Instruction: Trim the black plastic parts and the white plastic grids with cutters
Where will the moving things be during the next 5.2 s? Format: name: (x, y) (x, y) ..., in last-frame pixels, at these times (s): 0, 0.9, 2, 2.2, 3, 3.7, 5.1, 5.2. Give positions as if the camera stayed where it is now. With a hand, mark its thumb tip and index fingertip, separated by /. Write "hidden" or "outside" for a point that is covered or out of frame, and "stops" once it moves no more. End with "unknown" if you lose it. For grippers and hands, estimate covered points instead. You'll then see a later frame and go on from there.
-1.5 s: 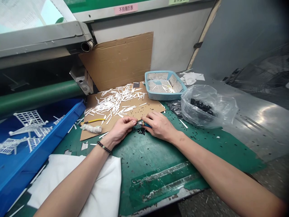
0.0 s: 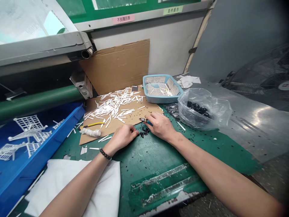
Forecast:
blue-handled cutters: (146, 121) (146, 122) (141, 124) (141, 124) (148, 119) (144, 123) (142, 125) (145, 122)
left hand: (139, 132)/(136, 136) (137, 129)/(136, 133) (136, 123)/(131, 127) (134, 122)/(130, 126) (141, 131)/(139, 136) (138, 121)/(132, 127) (138, 123)/(133, 127) (134, 122)/(132, 126)
right hand: (145, 122)/(146, 119) (144, 123)/(144, 118) (144, 124)/(145, 125) (142, 124)/(143, 121) (151, 121)/(149, 116) (146, 124)/(143, 118) (145, 125)/(144, 125) (146, 122)/(145, 119)

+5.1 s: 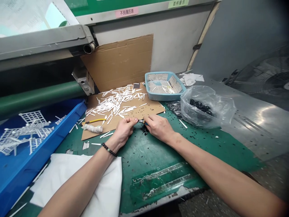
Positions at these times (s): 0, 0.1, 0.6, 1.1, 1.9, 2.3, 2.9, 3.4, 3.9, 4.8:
blue-handled cutters: (144, 122) (147, 119) (151, 114) (153, 115) (147, 121) (145, 122) (149, 117) (150, 118) (145, 120) (149, 117)
handful of small black plastic parts: (138, 121) (135, 122) hidden hidden (137, 120) (137, 120) (131, 123) (134, 121) (136, 119) (130, 122)
left hand: (140, 119)/(135, 124) (136, 119)/(134, 122) (143, 124)/(142, 128) (140, 124)/(139, 125) (139, 121)/(138, 120) (140, 121)/(138, 121) (135, 119)/(135, 121) (145, 132)/(146, 134) (138, 118)/(132, 122) (132, 120)/(132, 119)
right hand: (147, 122)/(146, 122) (148, 119)/(147, 116) (153, 117)/(149, 109) (157, 115)/(155, 111) (150, 123)/(145, 116) (149, 124)/(145, 117) (152, 119)/(151, 116) (153, 119)/(151, 115) (148, 122)/(145, 117) (150, 119)/(151, 116)

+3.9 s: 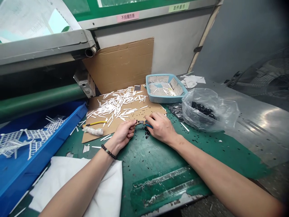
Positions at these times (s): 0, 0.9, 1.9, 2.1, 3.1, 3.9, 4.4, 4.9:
blue-handled cutters: (145, 123) (149, 120) (147, 123) (147, 122) (145, 124) (145, 124) (152, 118) (152, 119)
handful of small black plastic parts: (136, 122) (130, 125) (137, 122) (138, 122) stops
left hand: (138, 121)/(132, 125) (132, 123)/(132, 122) (139, 122)/(137, 122) (140, 123)/(140, 121) (139, 124)/(139, 122) (140, 125)/(140, 123) (143, 123)/(142, 130) (147, 132)/(146, 134)
right hand: (148, 125)/(146, 119) (151, 121)/(151, 119) (150, 124)/(147, 118) (149, 125)/(147, 119) (149, 125)/(147, 122) (150, 125)/(148, 124) (156, 120)/(152, 114) (155, 121)/(152, 115)

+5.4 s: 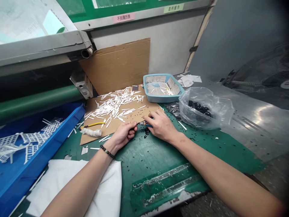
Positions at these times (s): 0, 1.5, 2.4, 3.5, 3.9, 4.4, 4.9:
blue-handled cutters: (145, 123) (148, 120) (142, 124) (156, 110) (155, 111) (146, 118) (143, 123)
left hand: (139, 123)/(136, 127) (148, 137)/(148, 140) (138, 121)/(135, 125) (146, 128)/(147, 129) (145, 129)/(144, 131) (135, 121)/(134, 122) (136, 121)/(135, 123)
right hand: (148, 125)/(144, 119) (149, 120)/(149, 116) (146, 124)/(145, 121) (154, 111)/(150, 104) (152, 114)/(152, 108) (146, 122)/(146, 116) (143, 126)/(144, 120)

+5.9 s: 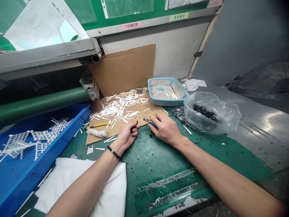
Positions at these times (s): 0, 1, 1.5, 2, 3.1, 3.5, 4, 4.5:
blue-handled cutters: (149, 122) (153, 117) (152, 118) (151, 119) (151, 128) (146, 129) (153, 123) (153, 122)
handful of small black plastic parts: (135, 125) hidden hidden hidden (142, 126) (141, 128) hidden hidden
left hand: (138, 123)/(136, 124) (152, 134)/(153, 137) unknown
right hand: (149, 124)/(151, 120) (154, 120)/(154, 116) unknown

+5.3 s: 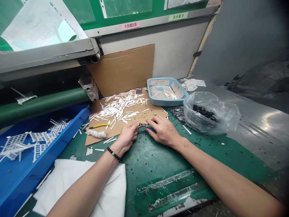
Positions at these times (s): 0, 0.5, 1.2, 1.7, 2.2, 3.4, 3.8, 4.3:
blue-handled cutters: (145, 125) (144, 127) (153, 120) (156, 117) (156, 118) (149, 124) stops
handful of small black plastic parts: (139, 125) (140, 126) (130, 129) hidden hidden (142, 123) stops
left hand: (142, 122)/(135, 129) (143, 123)/(136, 129) (135, 124)/(135, 124) (151, 122)/(150, 127) (154, 132)/(152, 133) (143, 122)/(143, 122) (143, 122)/(142, 122) (145, 123)/(143, 123)
right hand: (148, 129)/(147, 123) (148, 129)/(148, 127) (152, 121)/(153, 118) (156, 119)/(156, 116) (155, 119)/(156, 116) (150, 126)/(150, 122) stops

